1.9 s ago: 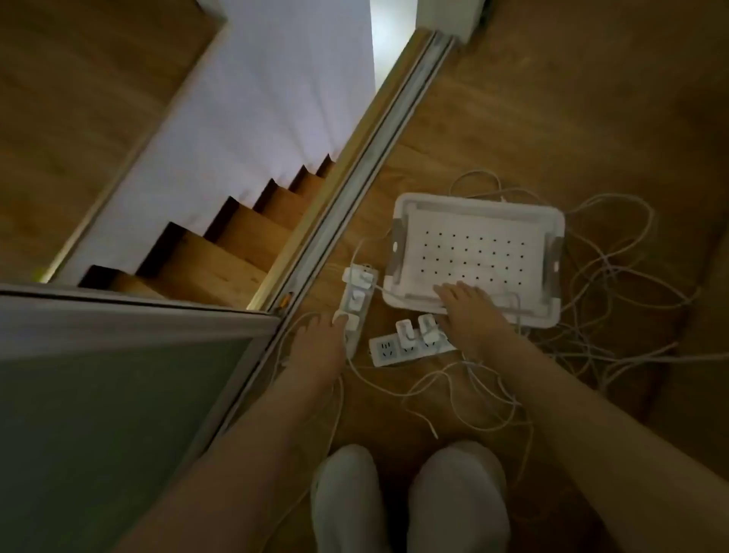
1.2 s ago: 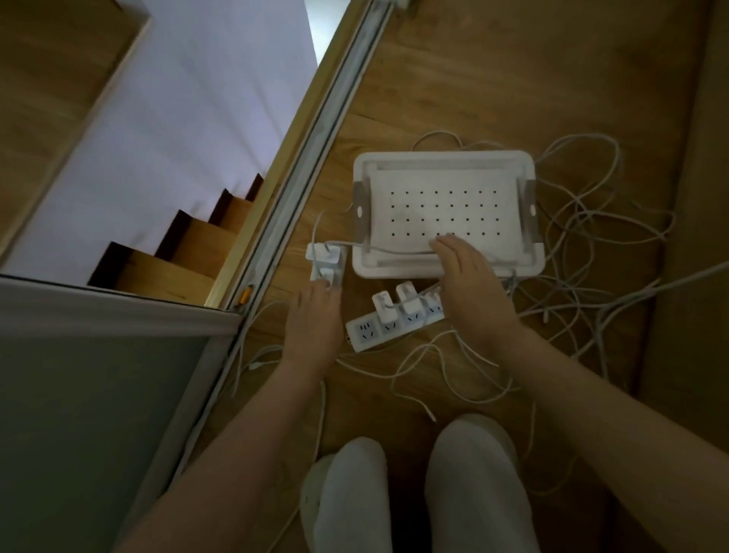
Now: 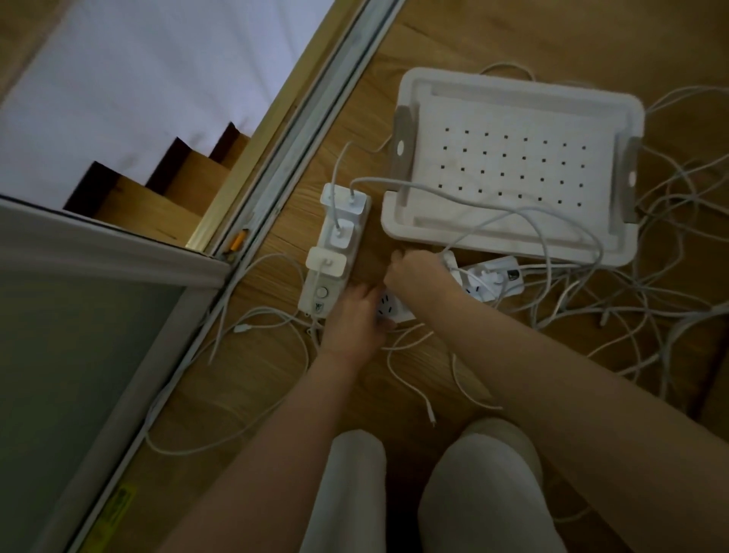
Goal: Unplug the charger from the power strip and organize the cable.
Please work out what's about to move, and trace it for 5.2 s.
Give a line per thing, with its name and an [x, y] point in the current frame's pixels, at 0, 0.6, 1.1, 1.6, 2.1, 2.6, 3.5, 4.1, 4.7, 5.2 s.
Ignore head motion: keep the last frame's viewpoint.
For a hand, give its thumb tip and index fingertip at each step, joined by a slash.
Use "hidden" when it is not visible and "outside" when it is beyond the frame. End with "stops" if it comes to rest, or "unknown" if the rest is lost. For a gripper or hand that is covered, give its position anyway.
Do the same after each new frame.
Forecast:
left hand: [391, 317]/[384, 276] [390, 316]/[379, 275] [443, 268]/[442, 288] unknown
right hand: [399, 272]/[393, 271] [432, 284]/[428, 253] [482, 286]/[511, 208] unknown

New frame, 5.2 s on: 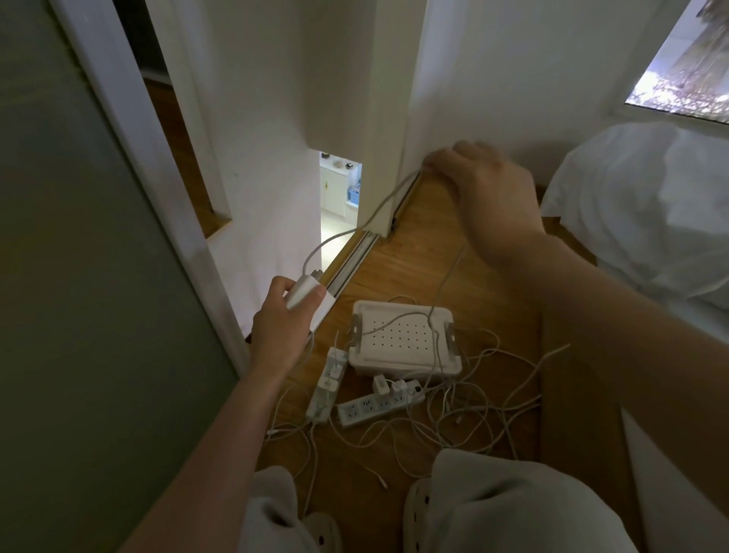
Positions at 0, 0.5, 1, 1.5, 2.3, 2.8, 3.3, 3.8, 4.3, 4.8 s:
white charger with cable: [311, 300] [366, 342] [310, 300] [340, 307] [373, 357] [369, 298] [352, 356] [361, 322] [363, 316] [345, 334]
left hand: [319, 283]/[300, 283] [386, 340]/[386, 297] [319, 287]/[305, 265] [349, 297]/[333, 275] [392, 360]/[403, 328] [364, 283]/[380, 289] [367, 346]/[369, 340] [357, 304]/[348, 308] [362, 286]/[380, 298] [355, 319]/[350, 311]
right hand: [440, 178]/[429, 166] [388, 305]/[387, 318] [454, 353]/[453, 363] [507, 124]/[486, 118] [394, 346]/[370, 312] [352, 358]/[342, 364] [400, 339]/[406, 352] [364, 360]/[350, 362] [360, 356]/[376, 380] [388, 326]/[390, 344]

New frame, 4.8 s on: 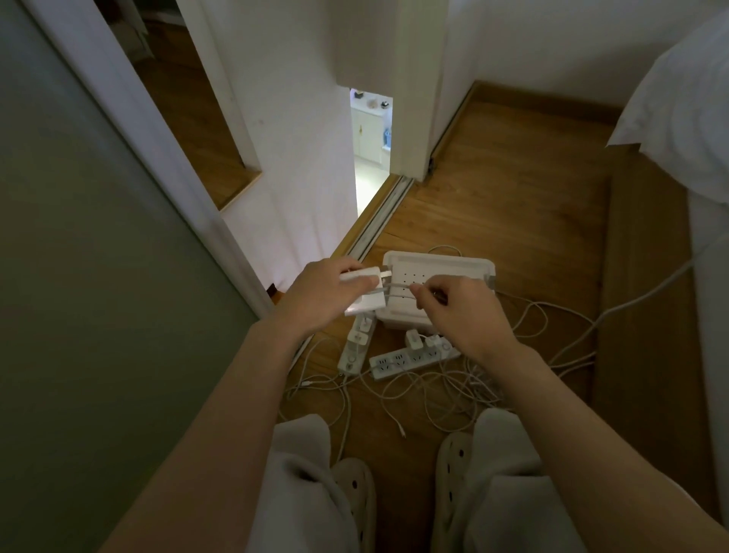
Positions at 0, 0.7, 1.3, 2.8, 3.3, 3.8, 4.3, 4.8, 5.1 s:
white charger with cable: [363, 291] [377, 244] [373, 304] [392, 301] [400, 292] [398, 290] [372, 259] [373, 248] [369, 258]
left hand: [374, 274]/[370, 265] [365, 226]/[386, 233] [386, 282]/[387, 292] [408, 261]/[412, 281] [406, 261]/[406, 275] [409, 287]/[408, 272] [371, 247]/[357, 237] [364, 245]/[385, 244] [366, 226]/[386, 235]
right hand: [412, 282]/[415, 303] [370, 320]/[367, 338] [404, 290]/[424, 312] [405, 300]/[404, 298] [405, 288]/[402, 275] [414, 295]/[416, 267] [408, 281]/[397, 294] [391, 330]/[381, 342] [398, 305]/[429, 327]

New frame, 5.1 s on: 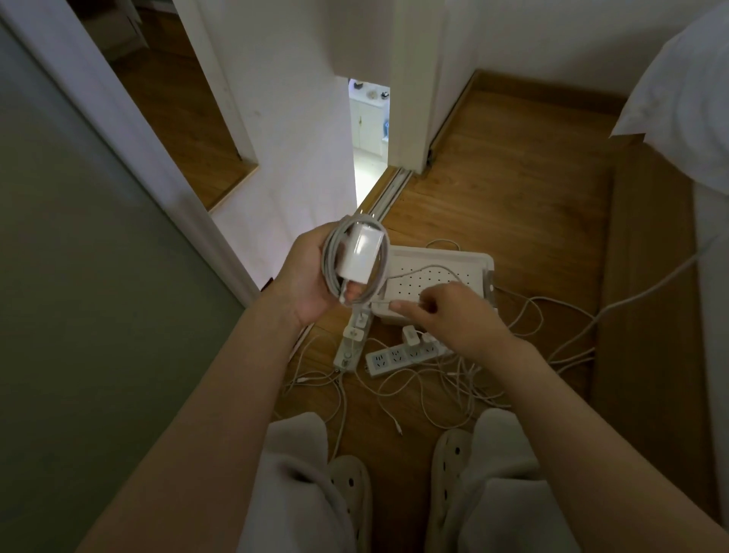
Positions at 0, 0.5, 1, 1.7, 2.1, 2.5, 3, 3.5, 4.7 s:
white charger with cable: [359, 254] [349, 307] [351, 271] [371, 264] [364, 303] [365, 291] [355, 238] [353, 245] [349, 253]
left hand: [355, 221]/[376, 230] [366, 286]/[354, 287] [347, 243]/[333, 252] [366, 223]/[391, 238] [379, 258]/[383, 286] [374, 267]/[359, 269] [363, 227]/[346, 215] [358, 233]/[340, 224] [326, 225]/[339, 234]
right hand: [389, 303]/[422, 325] [400, 279]/[426, 291] [354, 321]/[340, 295] [379, 305]/[386, 318] [405, 298]/[406, 297] [414, 281]/[413, 272] [387, 277]/[391, 285] [398, 280]/[397, 289] [391, 320]/[398, 304]

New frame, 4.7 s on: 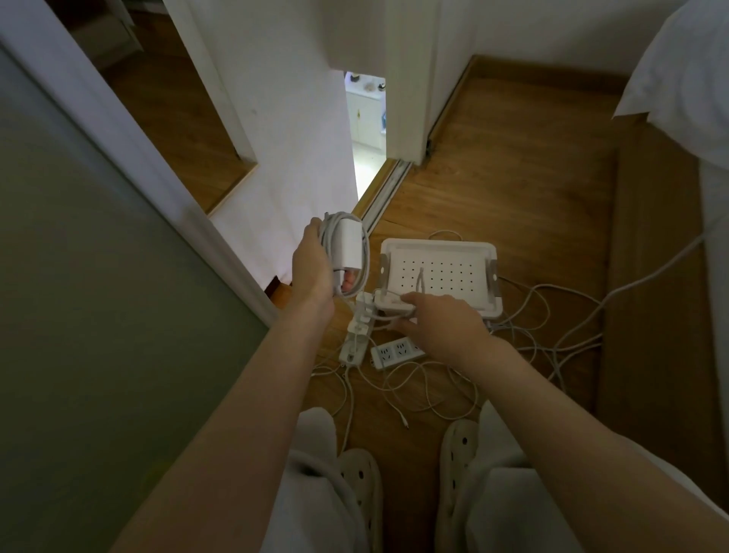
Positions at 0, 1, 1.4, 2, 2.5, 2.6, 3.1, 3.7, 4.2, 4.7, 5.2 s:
white charger with cable: [346, 247] [378, 338] [365, 314] [368, 280] [369, 247] [358, 244] [352, 313] [349, 288] [355, 256] [336, 259] [343, 307]
left hand: [322, 221]/[336, 229] [392, 302]/[381, 320] [377, 275]/[368, 294] [368, 257]/[365, 263] [346, 231]/[374, 235] [347, 235]/[371, 232] [369, 271]/[369, 289] [344, 267]/[334, 257] [327, 232]/[353, 246] [330, 225]/[348, 236] [362, 272]/[349, 287]
right hand: [392, 314]/[399, 297] [420, 280]/[433, 295] [476, 279]/[458, 260] [392, 282]/[387, 299] [367, 314]/[364, 329] [373, 313]/[376, 334] [393, 300]/[408, 311] [382, 279]/[375, 288] [356, 316]/[333, 293] [380, 305]/[384, 326] [399, 293]/[397, 307]

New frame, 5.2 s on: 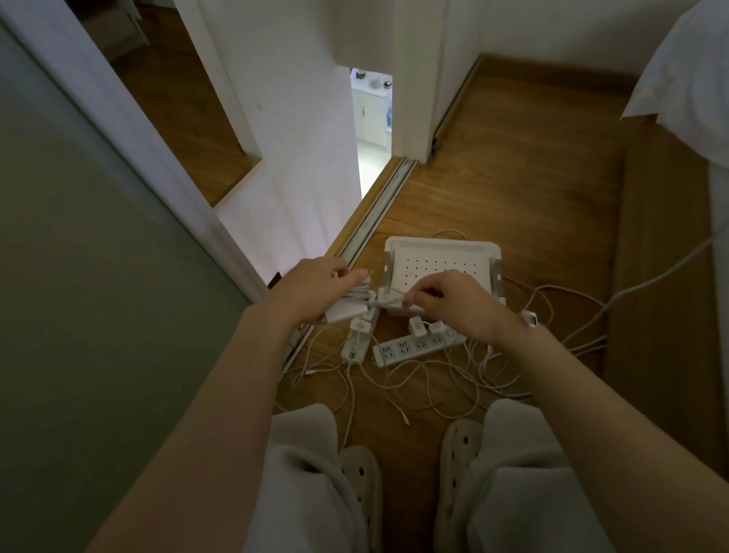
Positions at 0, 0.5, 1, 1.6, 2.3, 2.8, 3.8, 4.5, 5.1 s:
white charger with cable: [347, 303] [369, 264] [371, 248] [393, 246] [382, 246] [382, 248] [403, 238] [406, 254] [403, 257]
left hand: [368, 269]/[354, 283] [360, 252]/[354, 240] [338, 229]/[357, 242] [370, 224]/[397, 228] [389, 220]/[392, 229] [392, 226]/[391, 234] [410, 217]/[417, 213] [407, 232]/[412, 216] [401, 235]/[408, 224]
right hand: [404, 290]/[401, 304] [406, 278]/[385, 280] [378, 284]/[367, 294] [380, 282]/[395, 259] [417, 291]/[411, 279] [428, 277]/[425, 284] [454, 267]/[432, 253] [457, 277]/[433, 262] [434, 271]/[416, 271]

